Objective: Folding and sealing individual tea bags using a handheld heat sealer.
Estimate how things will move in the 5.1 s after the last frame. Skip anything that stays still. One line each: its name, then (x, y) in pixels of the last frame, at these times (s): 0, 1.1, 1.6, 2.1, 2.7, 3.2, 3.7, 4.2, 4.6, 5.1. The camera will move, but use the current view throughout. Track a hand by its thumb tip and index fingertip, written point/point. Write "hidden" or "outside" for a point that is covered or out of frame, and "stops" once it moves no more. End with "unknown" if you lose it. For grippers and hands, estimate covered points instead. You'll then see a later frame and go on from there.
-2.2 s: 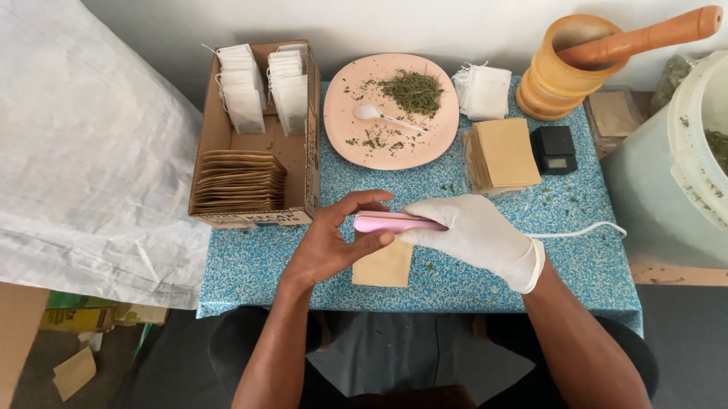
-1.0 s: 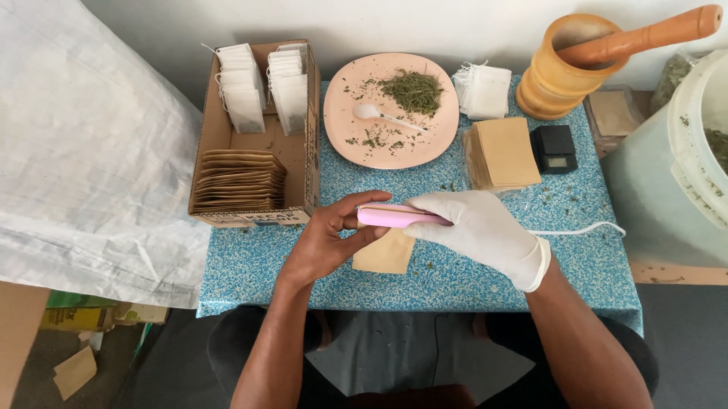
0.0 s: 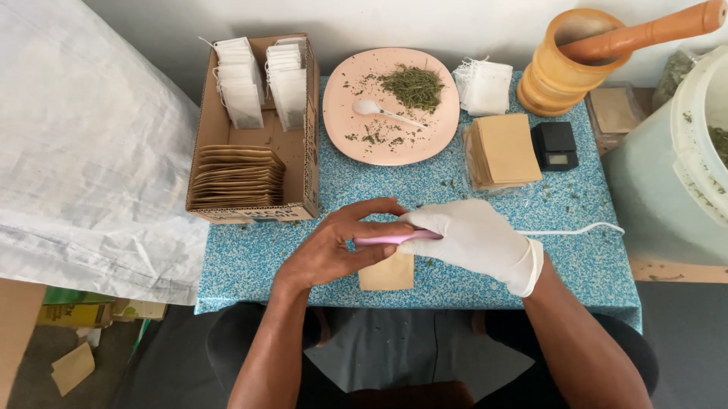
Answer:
pink handheld heat sealer: (403, 237) (405, 220) (409, 214) (408, 220) (408, 217) (409, 216) (407, 217) (413, 210) (412, 210) (407, 217)
brown paper pouch: (387, 268) (388, 249) (390, 235) (385, 248) (385, 247) (385, 247) (385, 246) (389, 239) (389, 240) (384, 246)
left hand: (395, 251)/(413, 228) (391, 234)/(386, 218) (380, 240)/(364, 181) (391, 252)/(400, 233) (395, 239)/(400, 238) (387, 241)/(393, 236) (384, 233)/(390, 240) (374, 224)/(387, 225) (376, 226)/(389, 225) (405, 250)/(410, 223)
right hand: (406, 240)/(406, 236) (413, 230)/(406, 211) (416, 222)/(405, 199) (412, 227)/(402, 204) (410, 231)/(402, 203) (410, 229)/(402, 203) (411, 227)/(400, 205) (419, 224)/(405, 200) (417, 223)/(404, 198) (412, 228)/(400, 204)

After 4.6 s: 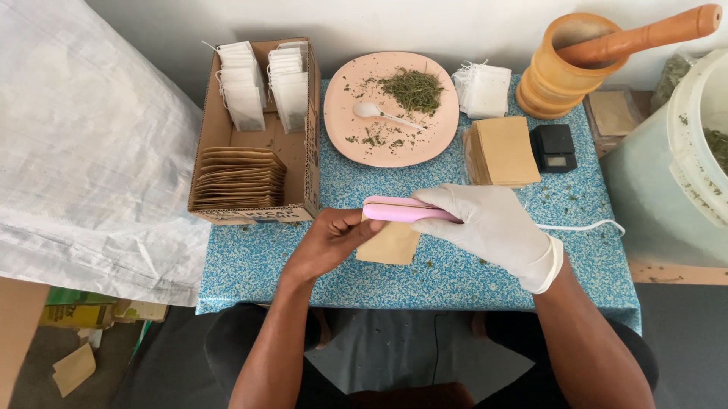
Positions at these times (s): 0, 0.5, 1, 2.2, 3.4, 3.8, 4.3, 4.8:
left hand: (376, 226)/(388, 225) (405, 250)/(409, 223) (405, 239)/(408, 225) (388, 223)/(397, 236) (387, 218)/(397, 236) (383, 218)/(396, 235) stops
right hand: (417, 223)/(403, 198) (411, 228)/(400, 204) (411, 228)/(398, 205) (414, 217)/(403, 196) (421, 214)/(412, 192) (421, 214)/(410, 192) (419, 209)/(408, 186) (420, 208)/(407, 184)

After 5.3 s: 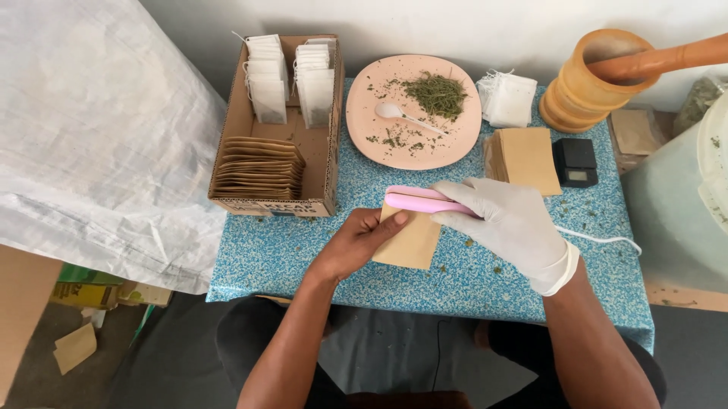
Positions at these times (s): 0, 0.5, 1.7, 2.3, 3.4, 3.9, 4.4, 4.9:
pink handheld heat sealer: (432, 202) (430, 198) (423, 196) (425, 199) (454, 205) (451, 214) (457, 220) (457, 220)
brown paper pouch: (408, 236) (407, 234) (403, 233) (399, 227) (382, 203) (383, 201) (391, 200) (391, 192)
left hand: (397, 218)/(405, 237) (405, 210)/(414, 232) (402, 207)/(406, 233) (398, 208)/(403, 231) (376, 185)/(388, 210) (377, 186)/(391, 208) (382, 183)/(396, 207) (378, 184)/(399, 204)
right hand: (437, 211)/(426, 188) (437, 209)/(426, 187) (430, 206)/(422, 186) (428, 213)/(418, 182) (446, 219)/(454, 191) (446, 227)/(451, 198) (442, 195)/(451, 183) (421, 211)/(422, 205)

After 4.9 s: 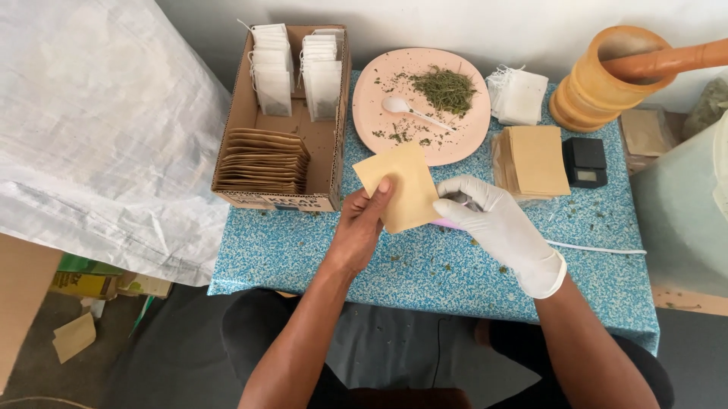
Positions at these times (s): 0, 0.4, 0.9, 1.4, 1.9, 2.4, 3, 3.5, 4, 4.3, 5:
brown paper pouch: (398, 187) (402, 188) (410, 181) (338, 154) (295, 136) (317, 133) (330, 133) hidden hidden hidden hidden
left hand: (386, 179)/(406, 200) (393, 182)/(409, 206) (400, 181)/(419, 185) (330, 161)/(348, 163) (286, 138)/(281, 100) (311, 140)/(307, 97) (327, 144)/(322, 115) (334, 143)/(325, 125) (343, 140)/(318, 128) (343, 139)/(319, 127) (411, 217)/(421, 206)
right hand: (428, 207)/(428, 201) (427, 202)/(426, 200) (435, 197)/(432, 194) (482, 167)/(469, 164) (490, 168)/(480, 161) (488, 170)/(476, 164) (484, 169)/(472, 164) (481, 172)/(468, 167) (481, 173)/(468, 167) (480, 173)/(466, 167) (472, 173)/(459, 170)

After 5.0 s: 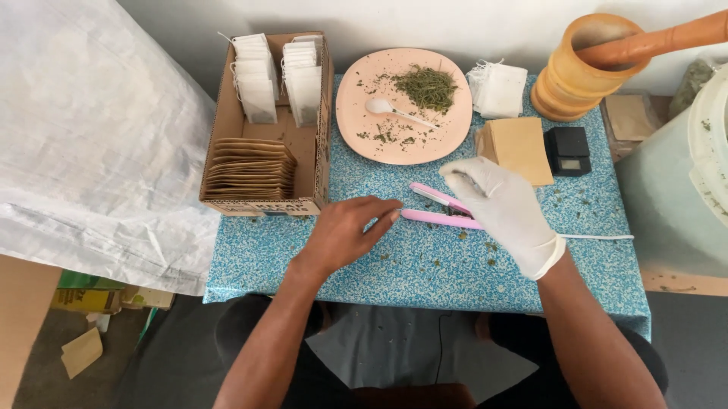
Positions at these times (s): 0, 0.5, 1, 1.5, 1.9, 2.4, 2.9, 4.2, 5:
white filled tea bag: (305, 97) (305, 97) (305, 97) (305, 97) (305, 97) (305, 97) (300, 99) (390, 169) (401, 186)
left hand: (395, 215)/(405, 204) (393, 203)/(388, 213) (383, 205)/(380, 216) (336, 181)/(341, 184) (281, 91)/(272, 95) (309, 104)/(292, 113) (298, 102)/(291, 103) (388, 179)/(374, 175) (404, 208)/(401, 178)
right hand: (452, 169)/(440, 167) (446, 196)/(447, 179) (444, 203)/(444, 189) (446, 204)/(444, 189) (442, 205)/(440, 190) (437, 208)/(438, 190) (437, 209)/(438, 191) (430, 162)/(426, 142) (418, 173)/(419, 175)

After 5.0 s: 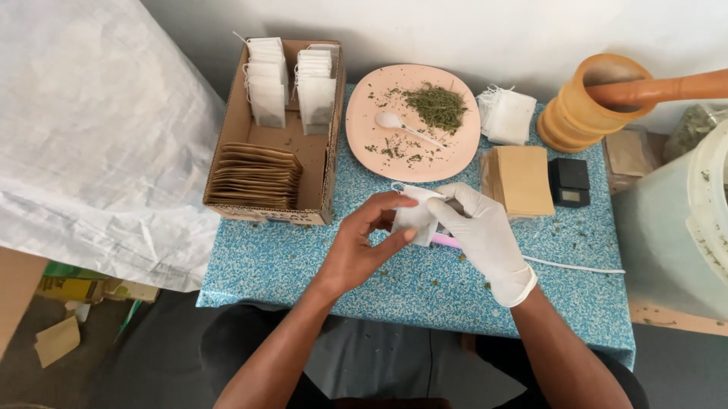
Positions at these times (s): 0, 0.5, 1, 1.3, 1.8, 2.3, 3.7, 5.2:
pink handheld heat sealer: (447, 239) (447, 239) (444, 228) (459, 222) (477, 228) (456, 232) (445, 231) (443, 230)
white filled tea bag: (415, 215) (399, 211) (396, 211) (398, 212) (419, 225) (427, 231) (434, 234) (433, 233)
left hand: (413, 232)/(412, 203) (389, 215)/(388, 174) (382, 215)/(381, 170) (385, 218)/(383, 174) (407, 234)/(410, 192) (412, 240)/(419, 198) (412, 240)/(418, 195) (413, 237)/(410, 194)
right hand: (428, 197)/(428, 198) (445, 195)/(449, 188) (444, 246)/(449, 215) (454, 237)/(458, 212) (482, 245)/(471, 220) (457, 243)/(447, 217) (449, 242)/(436, 220) (450, 242)/(437, 216)

